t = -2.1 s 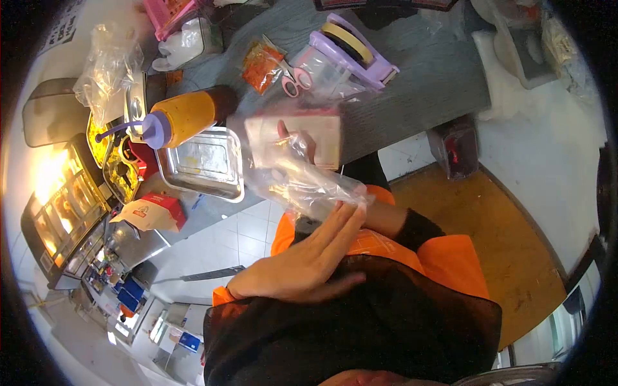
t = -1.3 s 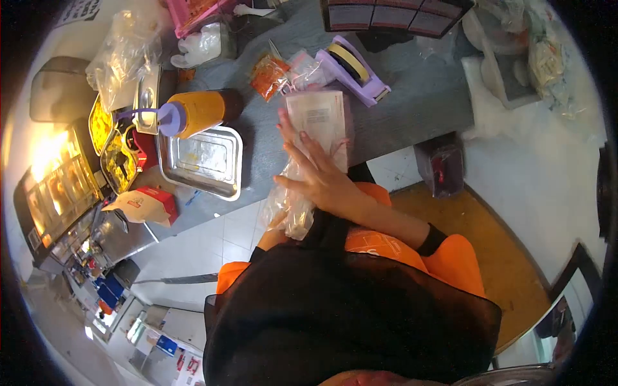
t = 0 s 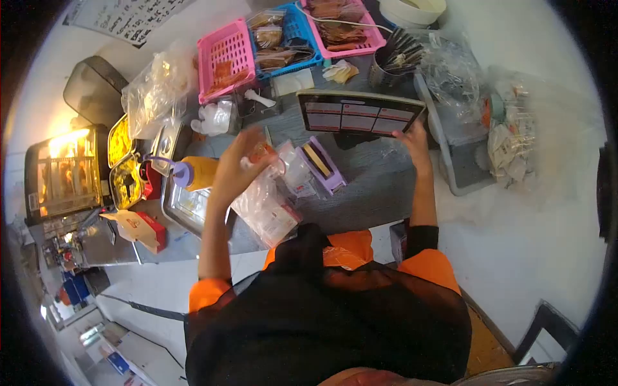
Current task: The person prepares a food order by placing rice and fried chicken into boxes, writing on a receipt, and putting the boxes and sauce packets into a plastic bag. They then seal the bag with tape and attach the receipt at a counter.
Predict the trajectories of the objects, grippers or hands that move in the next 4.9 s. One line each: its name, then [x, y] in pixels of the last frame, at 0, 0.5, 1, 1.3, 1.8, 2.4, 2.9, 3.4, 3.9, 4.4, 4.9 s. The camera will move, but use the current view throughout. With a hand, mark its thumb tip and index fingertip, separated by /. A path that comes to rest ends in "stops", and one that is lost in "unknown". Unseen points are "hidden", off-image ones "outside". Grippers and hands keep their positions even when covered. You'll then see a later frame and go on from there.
black tablet: [360, 113] [358, 109] [358, 105] [358, 105] [364, 98] stops
left hand: [275, 171]/[261, 140] [320, 103]/[321, 109] [320, 97]/[319, 108] [313, 121]/[306, 101] outside outside outside outside outside outside outside
right hand: [393, 131]/[401, 113] [392, 112]/[393, 107] [394, 108]/[396, 101] [416, 142]/[425, 132] [384, 338]/[390, 332] outside outside outside unknown

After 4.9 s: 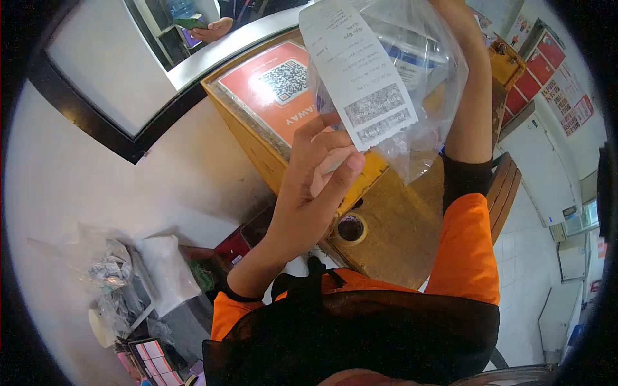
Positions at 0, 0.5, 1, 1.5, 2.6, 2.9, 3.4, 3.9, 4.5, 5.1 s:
bagged blue and white tub with receipt: [388, 79] [371, 72] [303, 53] [286, 60] hidden hidden hidden hidden hidden hidden
left hand: [356, 161]/[365, 142] [339, 150]/[341, 125] [235, 187]/[229, 134] unknown
right hand: outside outside outside [296, 17]/outside outside outside outside outside outside outside

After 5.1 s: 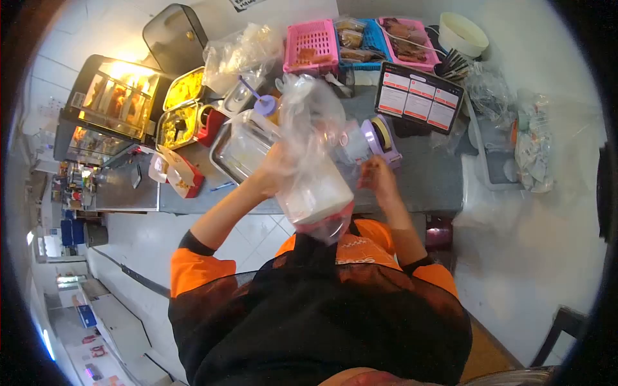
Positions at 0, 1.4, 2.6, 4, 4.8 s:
closed red and white food box: [315, 193] [326, 183] [337, 183] [337, 172] [334, 297]
clear plastic bag: [311, 159] [331, 156] [337, 158] [333, 166] [339, 292]
left hand: [298, 163]/[298, 155] [329, 158]/[324, 164] [339, 171]/[335, 167] [323, 174]/[319, 165] [349, 289]/[365, 288]
right hand: [368, 159]/[359, 160] [332, 173]/[331, 170] [352, 171]/[353, 165] [400, 164]/[409, 153] [351, 316]/[370, 326]

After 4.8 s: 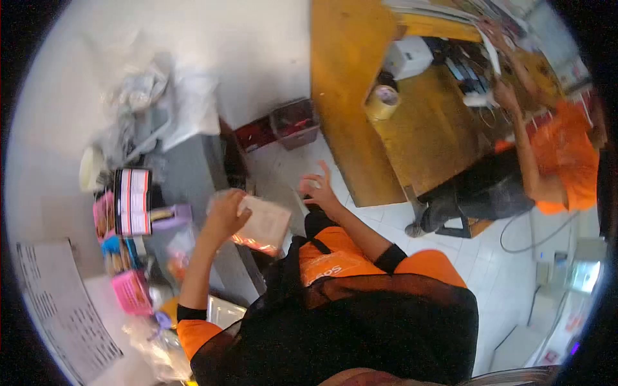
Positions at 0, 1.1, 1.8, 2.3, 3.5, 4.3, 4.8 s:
closed red and white food box: [261, 224] [421, 133] [420, 134] [423, 131] [437, 124] stops
clear plastic bag: [255, 221] [417, 147] [415, 147] [419, 143] [434, 139] stops
white paper receipt: hidden [504, 35] [499, 42] hidden [463, 78] [466, 64] [442, 21]
left hand: [251, 213]/[245, 199] [413, 148]/[410, 134] [412, 148]/[405, 134] [419, 144]/[408, 134] [462, 74]/[459, 69] [465, 57]/[460, 48] [441, 23]/[444, 7]
right hand: [297, 192]/[312, 166] [451, 67]/[468, 57] [498, 41]/[516, 51] [495, 46]/[511, 50] [477, 100]/[496, 89] [484, 70]/[503, 57] [489, 32]/[505, 37]

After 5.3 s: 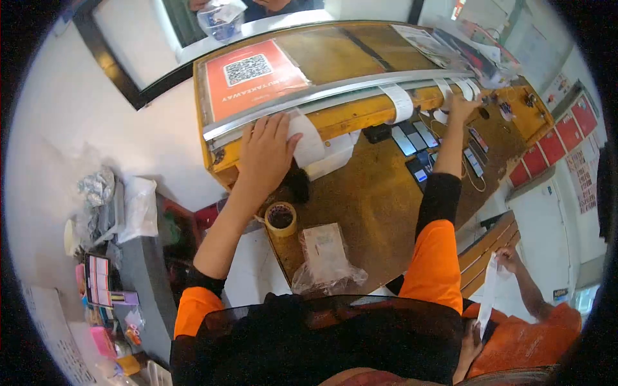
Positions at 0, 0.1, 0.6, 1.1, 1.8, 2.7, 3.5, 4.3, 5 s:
white paper receipt: [305, 137] [294, 137] [290, 141] [290, 141] [290, 141] hidden hidden hidden hidden
white paper receipt: [445, 94] [442, 98] [342, 201] [330, 204] [366, 229] [345, 252] [336, 245] [336, 258] [295, 283]
strip of clear tape: hidden hidden hidden [356, 185] [370, 203] hidden hidden hidden hidden
left hand: [297, 136]/[287, 115] [294, 136]/[279, 114] [334, 191]/[345, 186] [323, 201]/[329, 185] [368, 225]/[372, 217] [330, 237]/[331, 233] [320, 222]/[322, 220] [337, 273]/[331, 230] [289, 343]/[282, 320]
right hand: [449, 89]/[478, 93] [447, 94]/[478, 95] [351, 198]/[421, 158] [349, 203]/[403, 168] [371, 215]/[397, 186] [353, 271]/[368, 246] [348, 271]/[367, 254] [351, 290]/[352, 287] [343, 282]/[349, 276]

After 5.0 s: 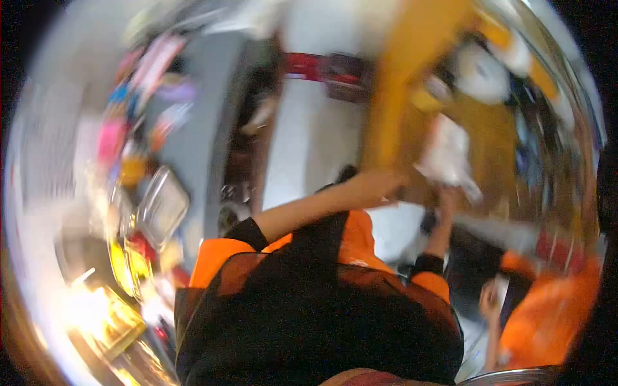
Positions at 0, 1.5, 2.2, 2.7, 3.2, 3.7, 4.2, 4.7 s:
open box of rice and fried chicken: hidden [184, 310] [183, 296] [190, 301] [179, 300] stops
open box of rice and fried chicken: hidden [168, 282] [166, 266] [166, 266] [175, 266] [168, 261] [161, 265] [161, 265]
empty steel tray: [162, 207] [162, 207] [153, 216] [166, 219] [155, 219] stops
orange sauce packet: hidden hidden hidden [142, 147] [156, 140] [136, 128] [147, 261] [153, 261]
orange sauce packet: hidden hidden hidden [140, 144] [153, 137] [132, 129] [150, 262] [177, 304]
left hand: [396, 206]/[401, 177] [183, 324]/[184, 325] [185, 312]/[187, 313] [187, 313]/[189, 317] [183, 294]/[199, 286] [181, 292]/[192, 280] [178, 286]/[185, 279] [194, 320]/[200, 316]
right hand: [431, 187]/[436, 186] [161, 261]/[162, 256] [148, 224]/[139, 219] [151, 211]/[144, 205] [155, 141]/[151, 133] [132, 135]/[131, 131] [136, 270]/[132, 270] [190, 314]/[187, 314]

